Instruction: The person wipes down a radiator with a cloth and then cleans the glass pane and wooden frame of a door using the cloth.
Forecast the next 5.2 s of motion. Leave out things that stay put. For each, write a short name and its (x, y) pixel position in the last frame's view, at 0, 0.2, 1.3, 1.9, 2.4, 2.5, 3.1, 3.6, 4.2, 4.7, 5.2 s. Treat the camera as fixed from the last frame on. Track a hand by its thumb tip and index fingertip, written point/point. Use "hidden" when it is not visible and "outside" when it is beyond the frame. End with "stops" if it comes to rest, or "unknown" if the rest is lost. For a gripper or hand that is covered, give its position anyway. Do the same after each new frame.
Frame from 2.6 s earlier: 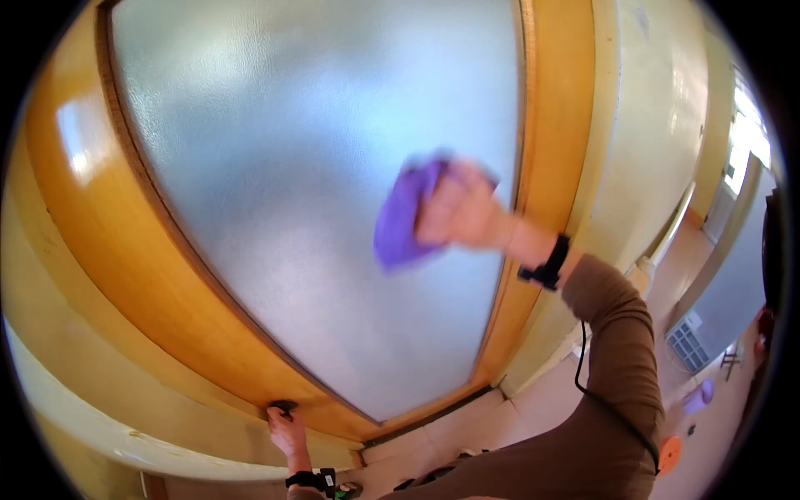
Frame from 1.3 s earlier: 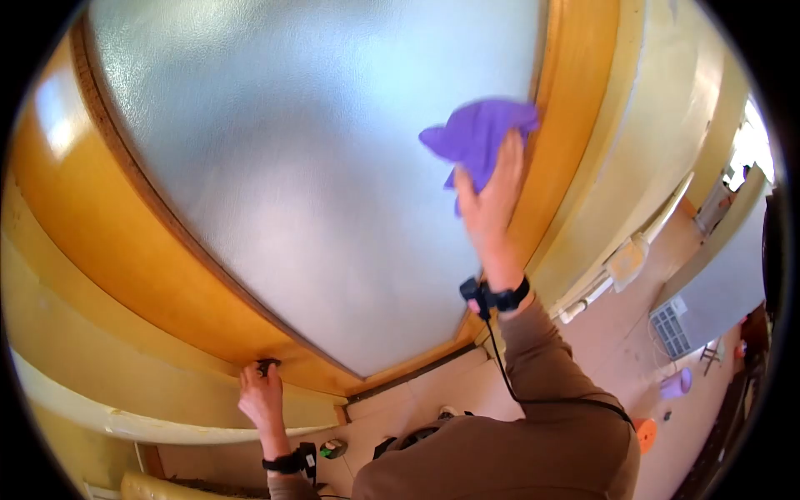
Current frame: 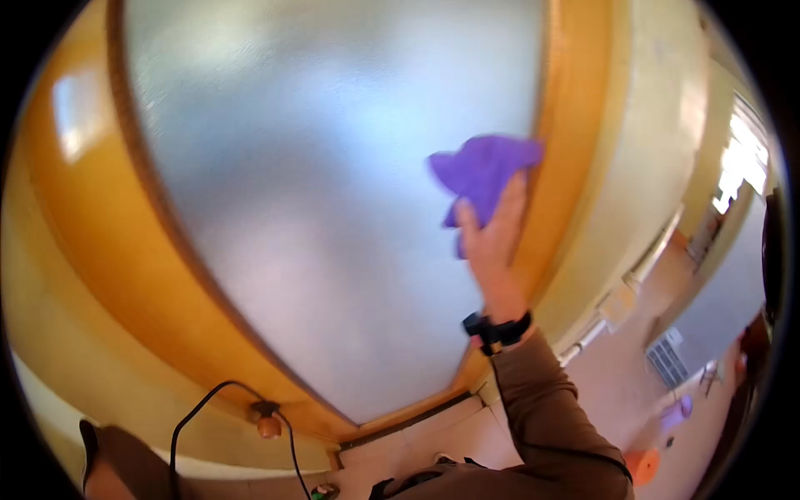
purple cloth: (482, 172) (452, 246) (494, 194) (477, 205) outside outside outside (166, 109) outside (508, 85) (348, 320)
left hand: (319, 416)/(279, 359) (312, 414)/(271, 353) (273, 414)/(256, 415) (274, 416)/(257, 416) (275, 414)/(255, 416) (276, 414)/(255, 415) (280, 420)/(256, 415) stops
right hand: (459, 206)/(504, 170) (440, 266)/(466, 231) (474, 208)/(515, 186) (456, 219)/(495, 186) outside outside outside (181, 156)/(157, 82) outside (490, 76)/(533, 73) (338, 337)/(376, 311)

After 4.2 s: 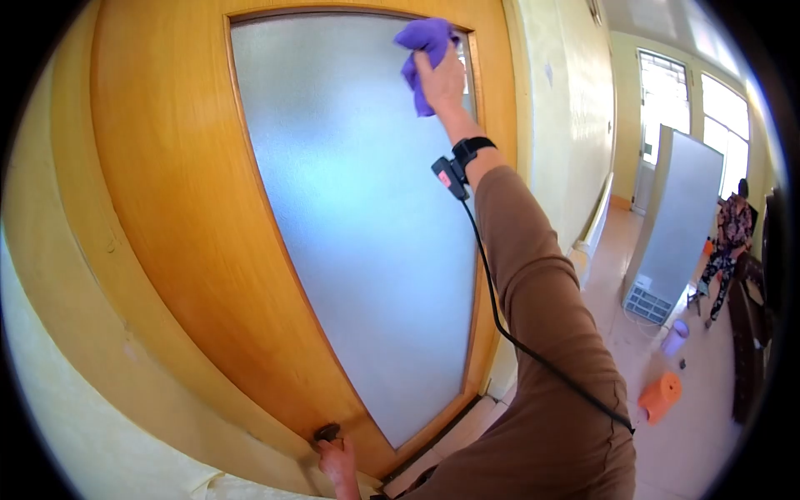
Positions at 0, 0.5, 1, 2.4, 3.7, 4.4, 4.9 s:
purple cloth: (425, 52) (467, 135) (394, 316) (461, 305) (373, 267) (408, 322) (457, 237)
right hand: (413, 55)/(436, 35) (458, 132)/(479, 124) (389, 332)/(413, 301) (454, 306)/(462, 299) (363, 295)/(373, 262) (409, 339)/(406, 330) (452, 224)/(463, 208)

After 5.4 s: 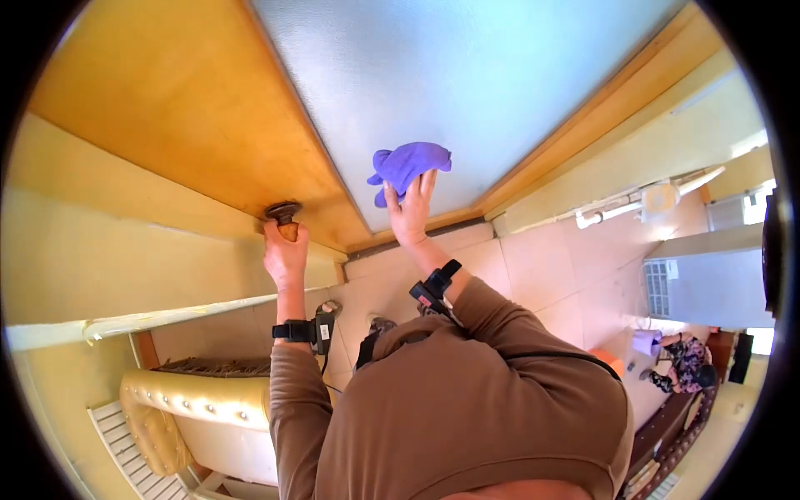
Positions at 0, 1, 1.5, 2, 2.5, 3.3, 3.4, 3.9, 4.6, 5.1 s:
purple cloth: (409, 165) (384, 178) (359, 207) (349, 181) (401, 216) (406, 189) (404, 187) (413, 197) (413, 172) (474, 174)
right hand: (389, 181)/(415, 155) (383, 206)/(373, 192) (365, 207)/(365, 192) (359, 200)/(364, 171) (406, 199)/(398, 196) (417, 169)/(410, 170) (419, 160)/(412, 164) (431, 171)/(420, 174) (428, 166)/(434, 154) (491, 170)/(492, 168)

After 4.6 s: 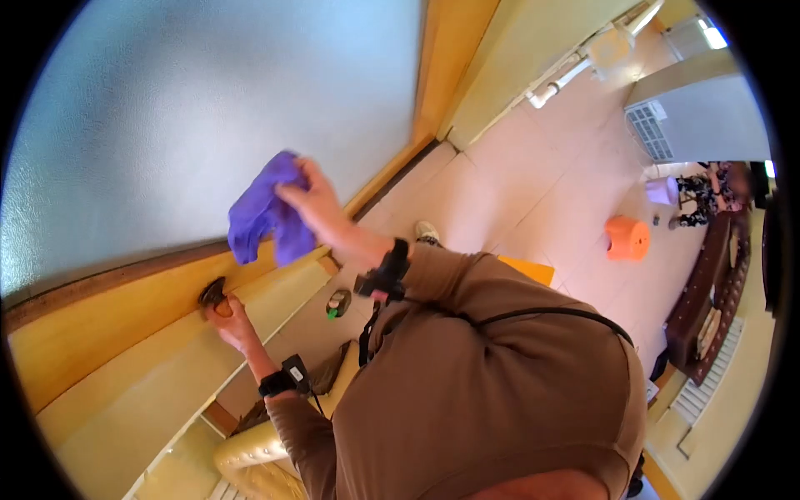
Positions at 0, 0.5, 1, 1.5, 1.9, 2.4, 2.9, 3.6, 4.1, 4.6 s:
purple cloth: (269, 207) (365, 135) (374, 128) (361, 150) (374, 150) (292, 210) (281, 222) (277, 216) (284, 218) (284, 211)
right hand: (277, 194)/(283, 170) (378, 122)/(383, 115) (377, 120)/(362, 122) (351, 160)/(357, 130) (359, 149)/(363, 140) (297, 194)/(279, 199) (284, 205)/(270, 208) (277, 202)/(268, 202) (278, 204)/(268, 206) (281, 195)/(272, 196)

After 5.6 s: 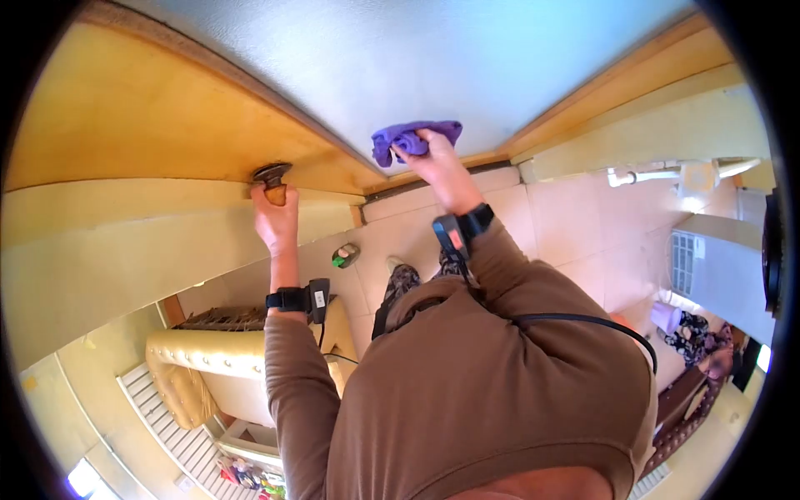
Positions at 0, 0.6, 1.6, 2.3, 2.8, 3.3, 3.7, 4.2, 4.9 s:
purple cloth: (410, 137) (440, 116) (402, 171) (492, 208) (501, 163) (497, 148) (484, 157) (406, 176) (470, 155)
left hand: (291, 185)/(266, 184) (289, 185)/(265, 186) (293, 185)/(267, 183) (291, 181)/(263, 179) (288, 199)/(250, 189) (309, 192)/(294, 199) (308, 192)/(288, 195) stops
right hand: (415, 127)/(407, 122) (459, 101)/(443, 95) (398, 166)/(391, 167) (495, 207)/(490, 206) (491, 174)/(501, 172) (499, 143)/(496, 144) (491, 154)/(484, 153) (415, 171)/(404, 169) (474, 152)/(470, 154)

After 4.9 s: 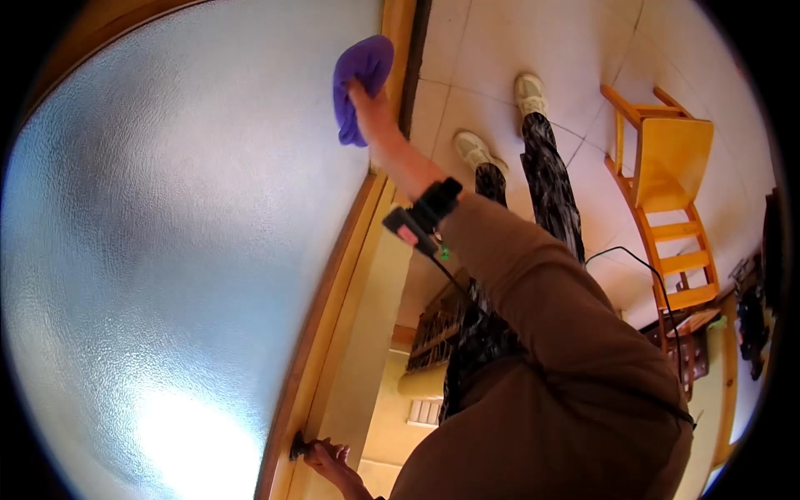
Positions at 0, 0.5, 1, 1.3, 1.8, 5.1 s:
purple cloth: (359, 82) (269, 251) (356, 128) (371, 148) (311, 307) hidden
right hand: (348, 83)/(359, 72) (259, 314)/(279, 240) (344, 129)/(346, 117) (363, 143)/(363, 137) (297, 308)/(296, 299) unknown

